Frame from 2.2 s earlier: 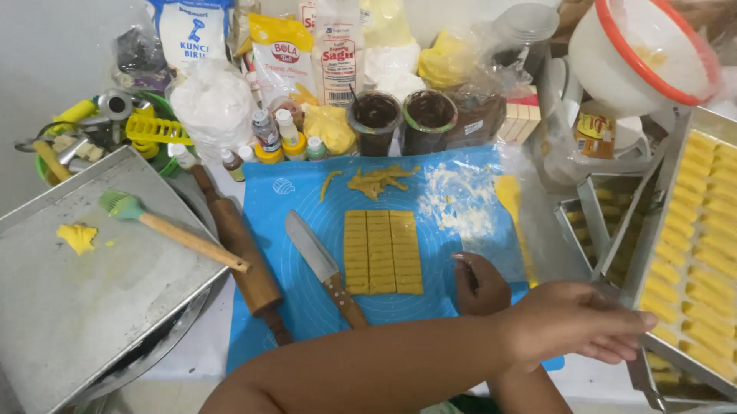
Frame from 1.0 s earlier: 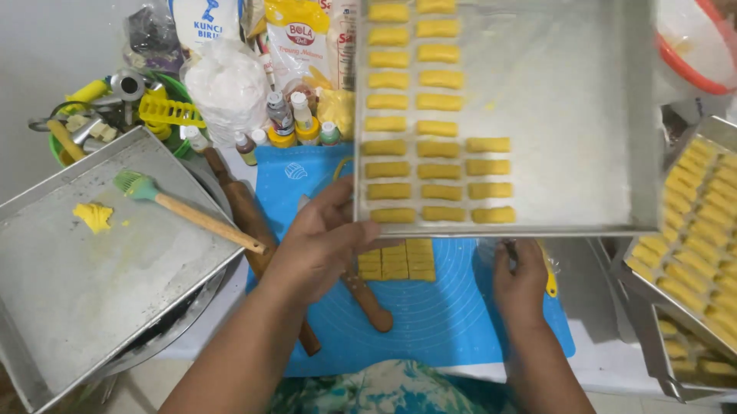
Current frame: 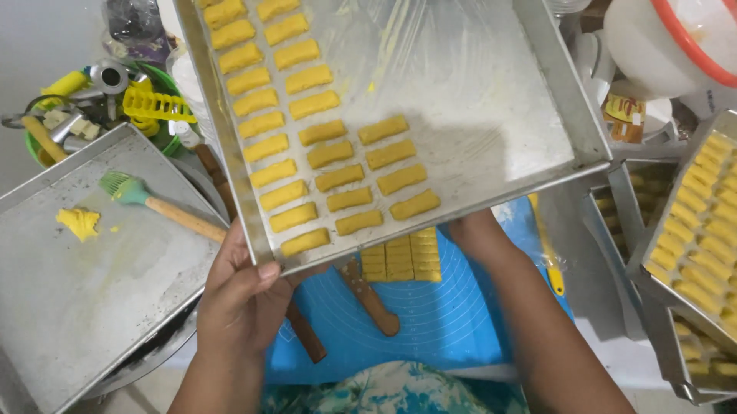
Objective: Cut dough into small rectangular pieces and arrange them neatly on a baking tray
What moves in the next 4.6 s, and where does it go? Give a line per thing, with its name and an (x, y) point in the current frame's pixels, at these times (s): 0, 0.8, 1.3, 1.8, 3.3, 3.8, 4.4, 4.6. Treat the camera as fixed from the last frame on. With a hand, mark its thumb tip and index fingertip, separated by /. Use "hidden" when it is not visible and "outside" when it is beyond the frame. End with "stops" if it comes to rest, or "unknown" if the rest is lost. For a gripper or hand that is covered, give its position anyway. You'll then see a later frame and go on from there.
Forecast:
metal baking tray partly filled with dough pieces: (386, 92) (337, 100) (332, 101) (332, 102) (324, 108) (324, 102) (332, 109) (331, 109)
yellow spatula: (544, 239) (544, 239) (544, 239) (544, 239) (531, 200) (490, 230) (475, 222) (469, 221)
clear plastic sheet: (507, 216) (509, 220) (511, 220) (511, 222) (530, 209) stops
left hand: (278, 265)/(280, 198) (246, 275)/(242, 197) (239, 281)/(240, 204) (239, 283)/(240, 207) (231, 282)/(233, 211) (222, 277)/(235, 202) (224, 286)/(234, 213) (225, 283)/(234, 212)
right hand: (474, 226)/(452, 206) (531, 244)/(543, 232) (547, 236)/(543, 218) (533, 242)/(542, 213) (545, 249)/(536, 261) (525, 276)/(518, 255) (493, 238)/(485, 222) (489, 239)/(479, 220)

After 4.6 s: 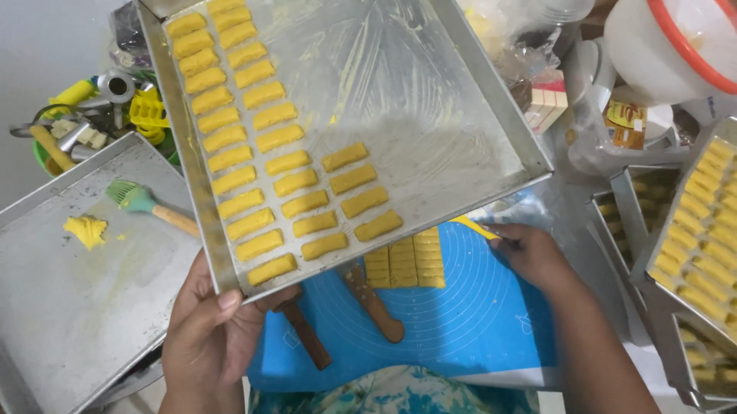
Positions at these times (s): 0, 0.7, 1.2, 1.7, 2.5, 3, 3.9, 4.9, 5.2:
metal baking tray partly filled with dough pieces: (340, 117) (339, 121) (343, 123) (341, 120) (362, 123) (360, 123) (347, 120) (351, 127) (347, 127)
yellow spatula: (478, 228) (472, 244) (473, 244) (480, 239) (497, 270) (503, 270) (482, 266) (463, 275) (463, 277)
left hand: (237, 292)/(244, 220) (239, 293)/(248, 222) (240, 294)/(248, 226) (237, 295)/(248, 226) (252, 294)/(259, 223) (256, 289)/(260, 220) (245, 291)/(253, 216) (244, 295)/(254, 226) (242, 296)/(252, 226)
right hand: (494, 243)/(484, 224) (488, 259)/(476, 242) (489, 260)/(479, 243) (495, 261)/(486, 241) (524, 314)/(516, 280) (530, 316)/(526, 283) (485, 281)/(482, 261) (461, 269)/(452, 252) (464, 274)/(452, 257)

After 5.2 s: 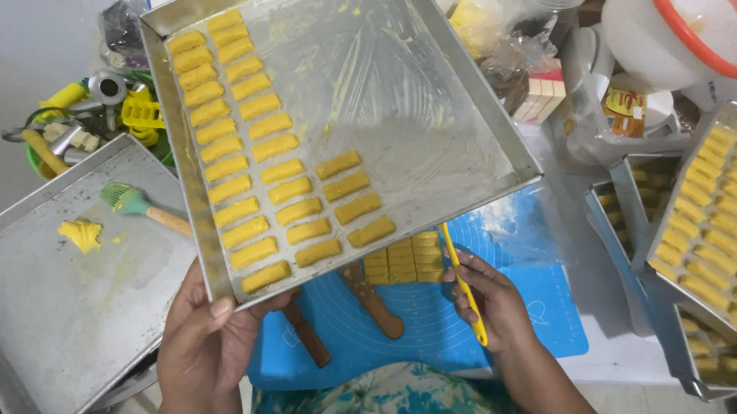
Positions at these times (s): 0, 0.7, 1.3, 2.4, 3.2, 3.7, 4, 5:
metal baking tray partly filled with dough pieces: (334, 125) (334, 122) (312, 119) (318, 125) (319, 129) (316, 127) (320, 126) (315, 131)
yellow spatula: (458, 274) (520, 242) (490, 240) (476, 227) (468, 226) (478, 223) (469, 237) (470, 235)
left hand: (229, 300)/(241, 229) (229, 295)/(241, 226) (212, 299)/(222, 221) (214, 302)/(220, 220) (216, 306)/(227, 228) stops
right hand: (460, 271)/(448, 253) (528, 275)/(530, 245) (516, 277)/(508, 246) (497, 233)/(481, 221) (492, 228)/(478, 219) (513, 236)/(496, 223) (510, 247)/(486, 233) (502, 245)/(479, 232)

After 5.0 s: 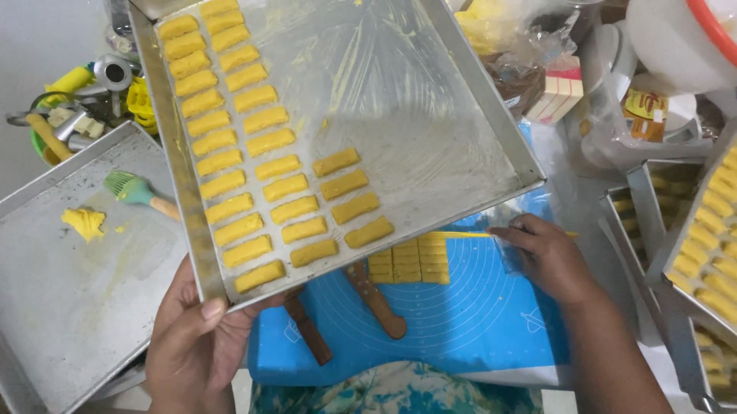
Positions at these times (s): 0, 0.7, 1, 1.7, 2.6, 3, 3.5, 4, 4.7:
yellow spatula: (486, 235) (491, 233) (515, 220) (541, 247) stops
single rectangular dough piece: hidden hidden hidden hidden hidden (476, 237) (474, 255) stops
left hand: (219, 302)/(231, 217) (217, 305)/(231, 220) (218, 302)/(228, 217) (221, 307)/(232, 223) (219, 305)/(235, 229) (223, 301)/(232, 220) (229, 305)/(247, 234) (224, 303)/(236, 220) (225, 300)/(238, 217)
right hand: (513, 245)/(491, 231) (514, 253)/(494, 230) (532, 234)/(526, 220) (460, 221)/(456, 207) (444, 215)/(443, 199) (487, 225)/(472, 220) (484, 257)/(472, 240) (487, 264)/(481, 239) (485, 265)/(484, 240)

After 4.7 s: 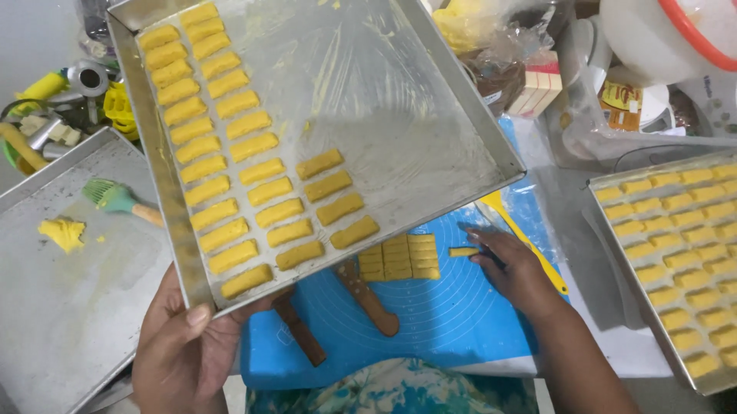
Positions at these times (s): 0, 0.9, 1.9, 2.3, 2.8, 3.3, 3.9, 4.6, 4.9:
metal baking tray partly filled with dough pieces: (311, 127) (310, 121) (291, 119) (286, 120) (291, 124) (301, 126) (299, 122) (306, 121) (317, 112)
knife with wooden handle: (356, 285) (356, 285) (356, 285) (356, 285) (356, 285) (356, 285) (356, 285) (366, 282) (518, 271)
small block of cut dough strips: hidden hidden hidden hidden (436, 218) (447, 224) (462, 233) stops
left hand: (206, 306)/(218, 222) (200, 307)/(214, 225) (178, 318)/(196, 228) (178, 317)/(195, 234) (180, 318)/(197, 233) (191, 315)/(205, 226) (186, 317)/(203, 230) (186, 332)/(197, 236) (190, 331)/(202, 230)
right hand: (471, 259)/(469, 235) (450, 260)/(441, 246) (432, 190)/(424, 166) (426, 185)/(422, 166) (451, 181)/(448, 169) (476, 201)/(474, 194) (379, 303)/(387, 304) (373, 293)/(363, 250) (529, 321)/(507, 271)

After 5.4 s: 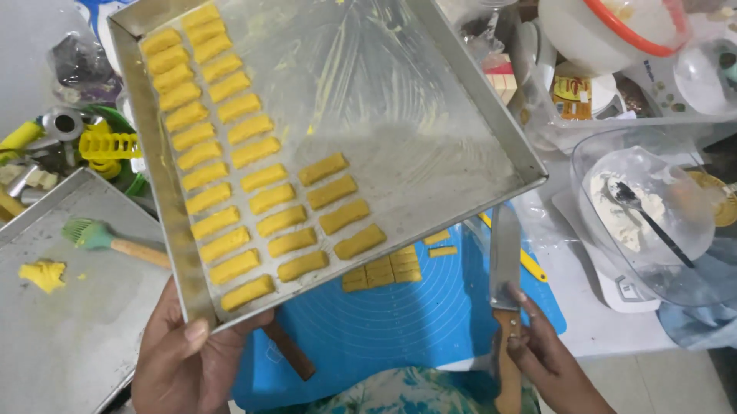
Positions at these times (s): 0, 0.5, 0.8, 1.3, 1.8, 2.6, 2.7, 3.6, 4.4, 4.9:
metal baking tray partly filled with dough pieces: (320, 132) (320, 142) (319, 143) (320, 143) (319, 144) (321, 147) (315, 145) (290, 136) (299, 135) (269, 133)
knife with wooden handle: (504, 305) (520, 308) (490, 307) (483, 305) (480, 304) (499, 296) (499, 294) (467, 261) (465, 260) (448, 231)
left hand: (206, 312)/(215, 231) (212, 325)/(224, 246) (209, 323)/(223, 249) (210, 319)/(222, 248) (211, 319)/(223, 245) (209, 323)/(221, 250) (206, 324)/(218, 247) (201, 311)/(199, 237) (205, 317)/(211, 244) (169, 330)/(175, 240)
right hand: (512, 339)/(514, 289) (524, 334)/(529, 313) (497, 354)/(502, 296) (488, 354)/(492, 297) (487, 355)/(491, 297) (507, 344)/(511, 286) (511, 339)/(514, 282) (484, 309)/(477, 256) (482, 311)/(472, 255) (466, 271)/(453, 219)

